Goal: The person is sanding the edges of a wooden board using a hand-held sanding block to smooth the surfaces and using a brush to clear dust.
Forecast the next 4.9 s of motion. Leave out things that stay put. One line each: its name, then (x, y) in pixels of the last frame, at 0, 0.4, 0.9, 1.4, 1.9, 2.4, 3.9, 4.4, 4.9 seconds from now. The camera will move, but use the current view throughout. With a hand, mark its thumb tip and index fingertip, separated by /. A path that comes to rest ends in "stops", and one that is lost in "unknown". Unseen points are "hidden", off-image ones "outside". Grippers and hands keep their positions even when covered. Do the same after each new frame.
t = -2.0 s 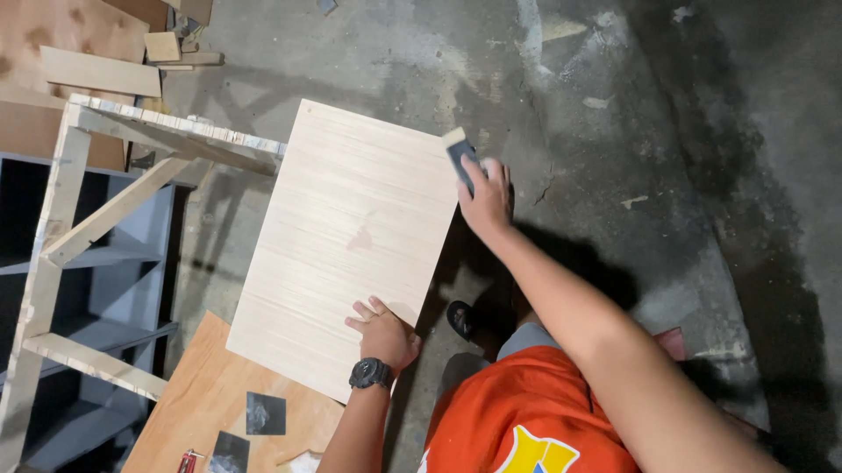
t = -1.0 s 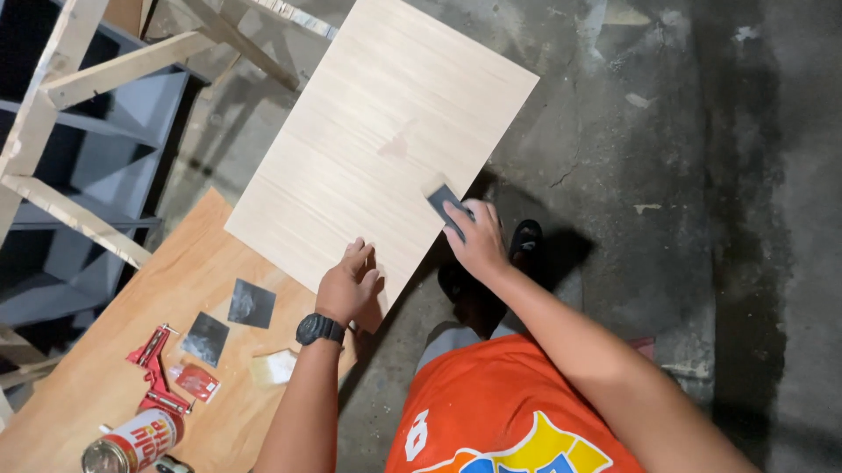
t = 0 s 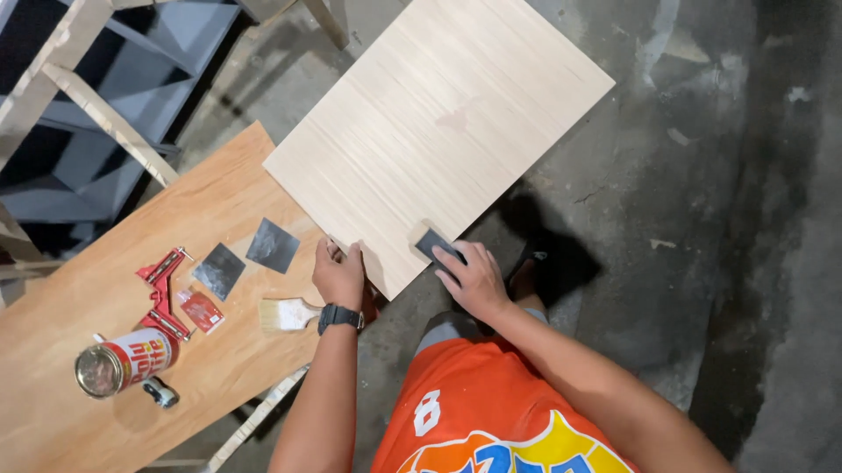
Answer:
pale rectangular wooden board: (435, 124) (433, 127) (414, 138) (392, 136) (398, 126) (404, 126) (415, 127) stops
wooden sanding block wrapped in dark sandpaper: (445, 256) (460, 274) (445, 256) (426, 288) (452, 283) (477, 242) (581, 140) (608, 103) (625, 90)
left hand: (359, 247)/(327, 241) (375, 253)/(364, 264) (361, 236)/(374, 257) (349, 210)/(363, 237) (346, 206)/(355, 232) (343, 212)/(352, 238) (334, 226)/(345, 238) (337, 224)/(340, 232) (340, 227)/(345, 241)
right hand: (440, 271)/(433, 248) (459, 287)/(449, 268) (437, 269)/(436, 240) (422, 304)/(408, 279) (442, 300)/(431, 278) (467, 257)/(456, 240) (576, 153)/(569, 129) (602, 116)/(593, 91) (624, 108)/(618, 83)

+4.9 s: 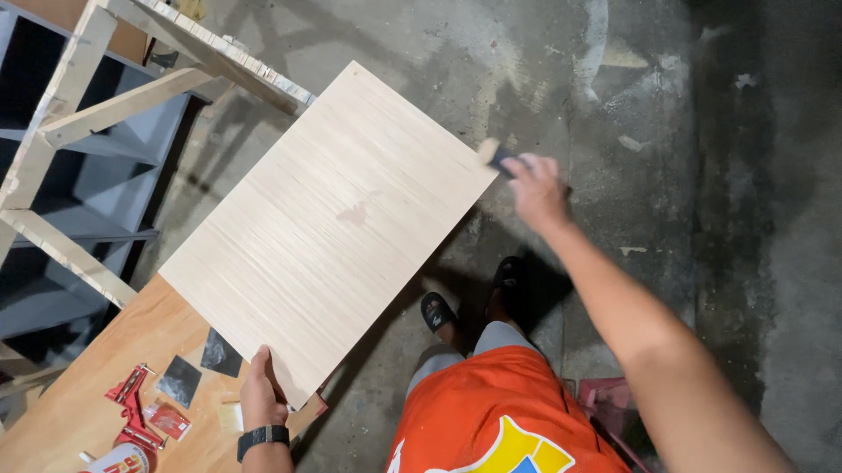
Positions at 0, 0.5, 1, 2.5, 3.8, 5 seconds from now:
pale rectangular wooden board: (329, 230) (350, 219) (340, 222) (342, 221) (346, 211) (347, 190)
wooden sanding block wrapped in dark sandpaper: (514, 168) (525, 228) (467, 261) (554, 230) (510, 154) (472, 139)
left hand: (265, 346)/(275, 354) (298, 346)/(290, 355) (295, 349)/(297, 359) (454, 240)/(424, 202) (382, 186)/(355, 175) (405, 152)/(352, 167)
right hand: (518, 183)/(506, 164) (523, 229)/(533, 205) (466, 266)/(469, 240) (554, 236)/(563, 209) (509, 168)/(492, 160) (476, 152)/(459, 143)

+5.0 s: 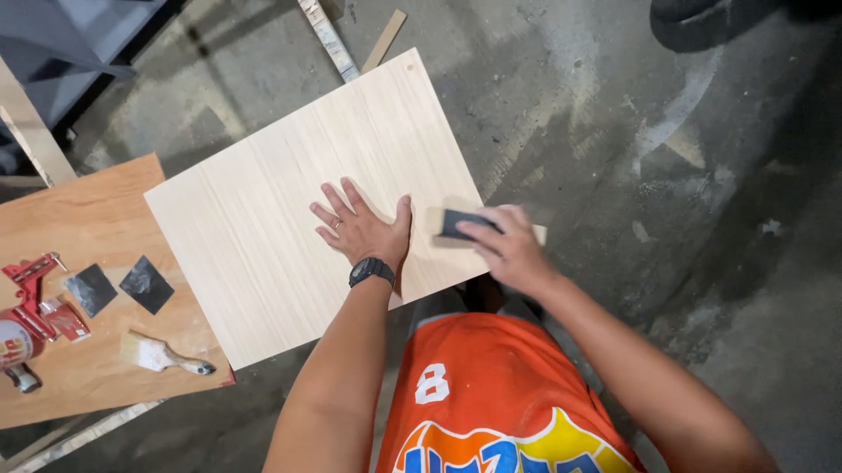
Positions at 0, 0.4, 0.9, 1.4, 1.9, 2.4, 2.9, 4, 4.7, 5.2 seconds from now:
wooden sanding block wrapped in dark sandpaper: (479, 227) (500, 213) (513, 245) (511, 257) (489, 232) (485, 206) (469, 185) (437, 124) (423, 51) (424, 54)
right hand: (476, 241)/(463, 226) (493, 228)/(483, 210) (508, 255)/(500, 234) (505, 267)/(498, 248) (482, 243)/(471, 225) (481, 217)/(471, 196) (465, 197)/(455, 175) (435, 133)/(426, 108) (421, 67)/(418, 40) (421, 67)/(421, 41)

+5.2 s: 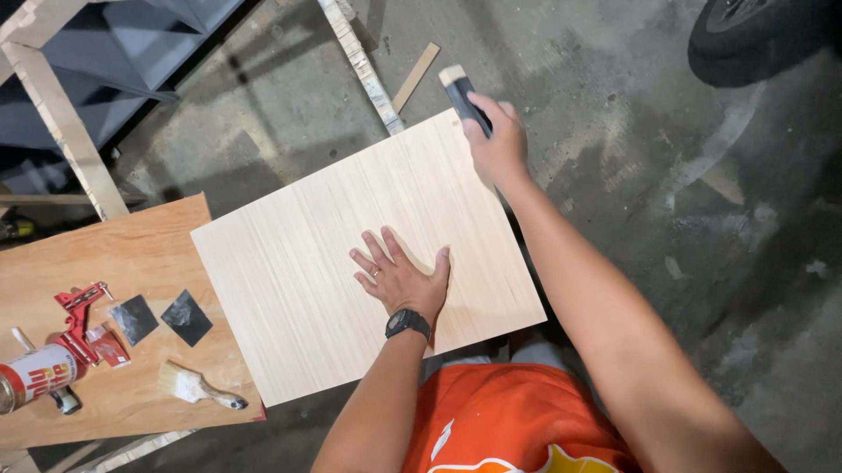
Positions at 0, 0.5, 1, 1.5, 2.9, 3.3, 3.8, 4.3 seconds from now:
wooden sanding block wrapped in dark sandpaper: (472, 112) (527, 250) (502, 191) (505, 194) (510, 213) (477, 114) (479, 112) (557, 314)
right hand: (469, 124)/(470, 99) (521, 260)/(523, 232) (495, 206)/(497, 180) (498, 208)/(502, 181) (503, 224)/(504, 198) (470, 129)/(472, 103) (472, 126)/(475, 103) (553, 323)/(552, 296)

